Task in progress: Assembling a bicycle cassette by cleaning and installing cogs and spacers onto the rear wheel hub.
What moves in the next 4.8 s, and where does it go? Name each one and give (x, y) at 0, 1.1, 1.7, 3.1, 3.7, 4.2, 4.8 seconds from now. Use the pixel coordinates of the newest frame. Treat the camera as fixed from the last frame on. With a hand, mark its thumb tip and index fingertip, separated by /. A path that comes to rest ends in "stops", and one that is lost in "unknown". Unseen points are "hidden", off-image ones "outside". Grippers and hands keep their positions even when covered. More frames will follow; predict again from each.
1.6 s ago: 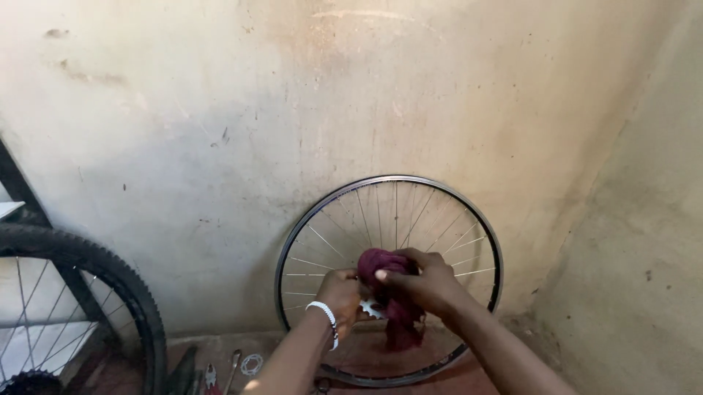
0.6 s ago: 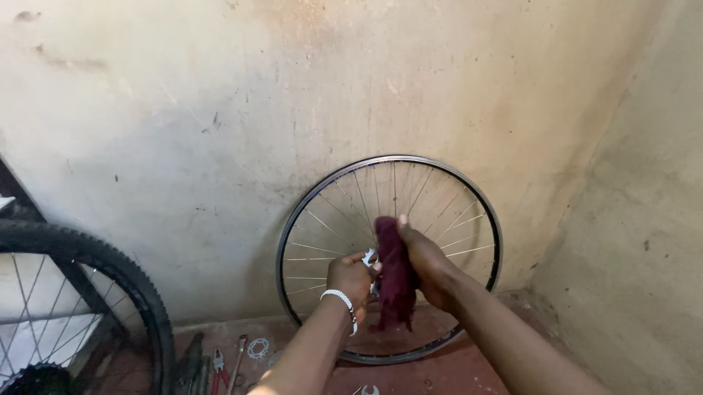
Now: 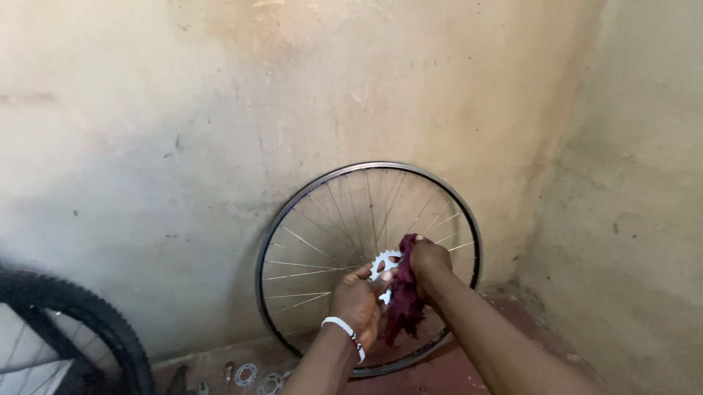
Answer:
maroon cleaning rag: (404, 291) (428, 290) (417, 315) (375, 349) (363, 362) (371, 342) (379, 338)
large silver cog: (389, 275) (395, 258) (392, 255) (410, 266) (402, 303) (387, 292) (386, 287)
left hand: (387, 277)/(386, 263) (382, 260)/(377, 254) (377, 256)/(381, 249) (368, 294)/(387, 286) (378, 319)/(377, 316) (371, 306)/(369, 305) (368, 303)/(372, 302)
right hand: (417, 241)/(405, 246) (434, 239)/(440, 246) (404, 274)/(392, 275) (424, 270)/(420, 280) (411, 295)/(415, 294) (402, 285)/(401, 281) (403, 283)/(401, 280)

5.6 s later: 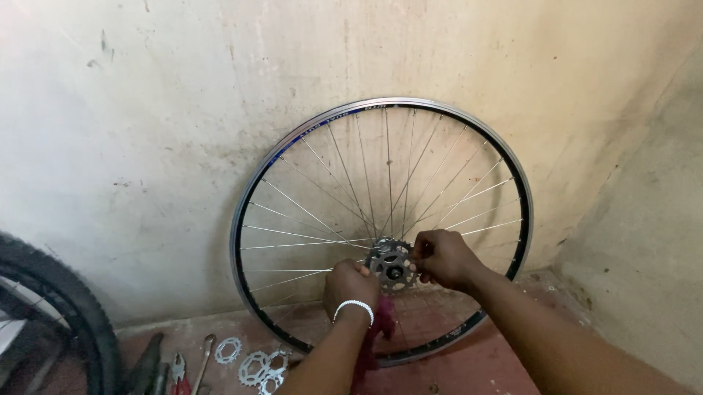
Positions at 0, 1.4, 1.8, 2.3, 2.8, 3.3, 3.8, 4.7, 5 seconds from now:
maroon cleaning rag: (380, 327) (384, 324) (379, 329) (377, 325) (274, 370) (250, 379) (264, 373) (365, 324) (360, 325)
thin dark spacer ring: hidden hidden hidden hidden hidden (306, 376) (336, 342) (396, 276) (394, 273)
left hand: (364, 279)/(368, 281) (371, 279)/(370, 280) (370, 276)/(364, 280) (368, 274)/(361, 274) (297, 317)/(288, 313) (275, 331)/(275, 334) (286, 340)/(285, 333) (381, 283)/(377, 274) (377, 281)/(376, 273)
right hand: (415, 263)/(417, 262) (412, 260)/(415, 256) (415, 256)/(420, 252) (417, 255)/(427, 259) (362, 355)/(374, 362) (313, 384)/(298, 377) (303, 384)/(301, 367) (407, 277)/(406, 269) (404, 277)/(404, 267)

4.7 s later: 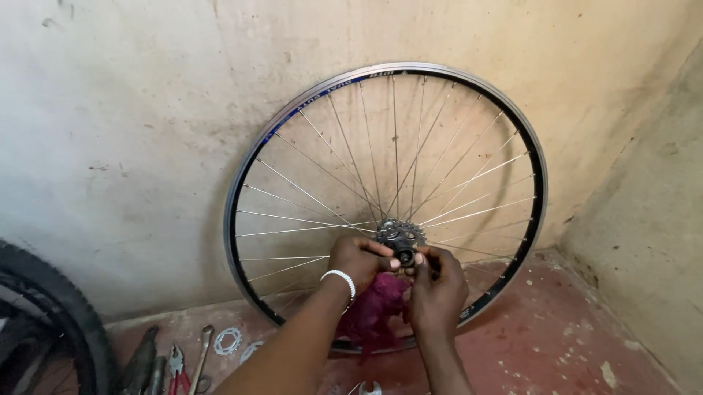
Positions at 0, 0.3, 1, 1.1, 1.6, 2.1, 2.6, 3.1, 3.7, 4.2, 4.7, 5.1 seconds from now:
maroon cleaning rag: (375, 313) (370, 313) (375, 309) (375, 310) (375, 310) (373, 306) (381, 304) (379, 306) (326, 328) (189, 333) (176, 369) (170, 379)
medium silver cog: (252, 353) (252, 353) (252, 353) (252, 353) (252, 353) (252, 353) (252, 353) (252, 353) (252, 353) (252, 353) (248, 359) (225, 344)
left hand: (391, 268)/(387, 258) (386, 266)/(385, 258) (387, 269)/(384, 263) (387, 268)/(385, 263) (385, 266)/(383, 265) (379, 263)/(374, 265) (381, 251)/(370, 255) (374, 258)/(369, 257) (348, 270)/(334, 276) (190, 263)/(179, 287) (184, 286)/(174, 306) (204, 308)/(185, 309)
right hand: (420, 261)/(419, 253) (417, 261)/(415, 251) (418, 261)/(415, 249) (419, 260)/(414, 248) (418, 259)/(415, 248) (417, 256)/(420, 253) (415, 249)/(420, 246) (420, 250)/(423, 250) (373, 282)/(353, 301) (258, 374)/(260, 365) (252, 380)/(254, 336) (236, 343)/(231, 341)

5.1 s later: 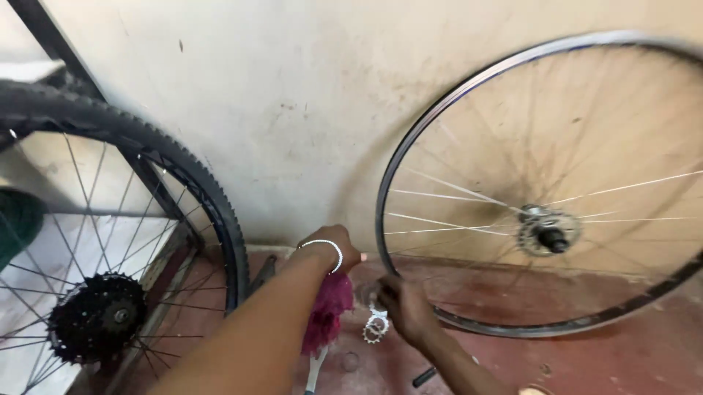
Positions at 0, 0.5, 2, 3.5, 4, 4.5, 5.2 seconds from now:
maroon cleaning rag: (327, 311) (459, 322) (515, 374) (517, 312) stops
medium silver cog: (371, 295) (517, 260) (622, 298) (561, 252) stops
left hand: (362, 258)/(341, 254) (485, 240)/(480, 230) (587, 305)/(576, 280) (536, 263)/(533, 256) (537, 265)/(535, 261) stops
right hand: (381, 297)/(376, 294) (583, 303)/(557, 239) (692, 305)/(673, 296) (595, 237)/(585, 233) stops

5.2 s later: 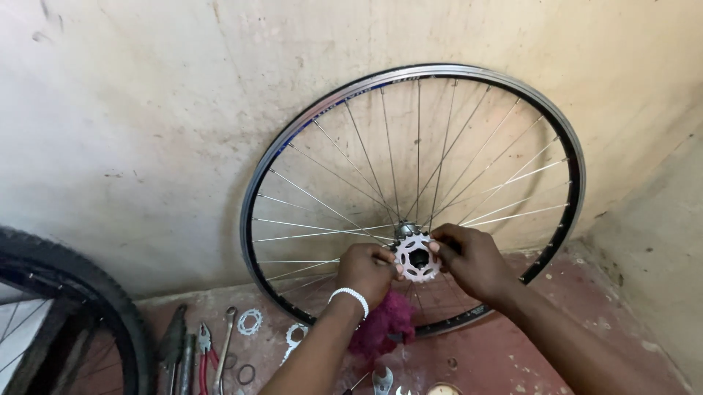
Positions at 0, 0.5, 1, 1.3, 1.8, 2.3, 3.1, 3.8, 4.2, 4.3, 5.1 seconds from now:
right hand: (432, 245)/(428, 241) (436, 251)/(429, 247) (445, 257)/(435, 255) (443, 260)/(438, 260) (446, 258)/(442, 255) (448, 266)/(440, 258) (444, 261)/(441, 258) (443, 259)/(434, 257) (434, 258)/(434, 253) stops

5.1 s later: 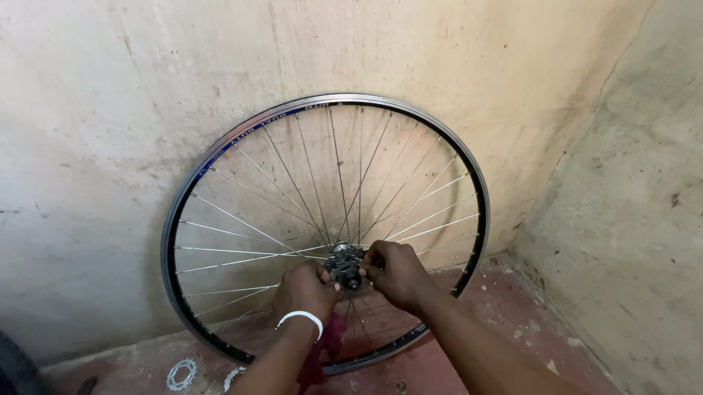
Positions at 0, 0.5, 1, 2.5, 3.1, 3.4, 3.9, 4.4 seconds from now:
maroon cleaning rag: (327, 346) (333, 341) (339, 336) (329, 348) (387, 311) (379, 308) (357, 291) (360, 295)
left hand: (333, 288)/(326, 288) (335, 283)/(318, 283) (334, 281)/(320, 282) (328, 280)/(330, 284) (390, 260)/(370, 234) (401, 265)/(367, 247) (384, 229)/(371, 244) (375, 217)/(367, 237)
right hand: (368, 273)/(370, 269) (369, 270)/(379, 264) (370, 270)/(378, 264) (405, 281)/(409, 275) (387, 233)/(373, 266) (382, 257)/(376, 261) (355, 245)/(362, 241) (357, 236)/(357, 260)

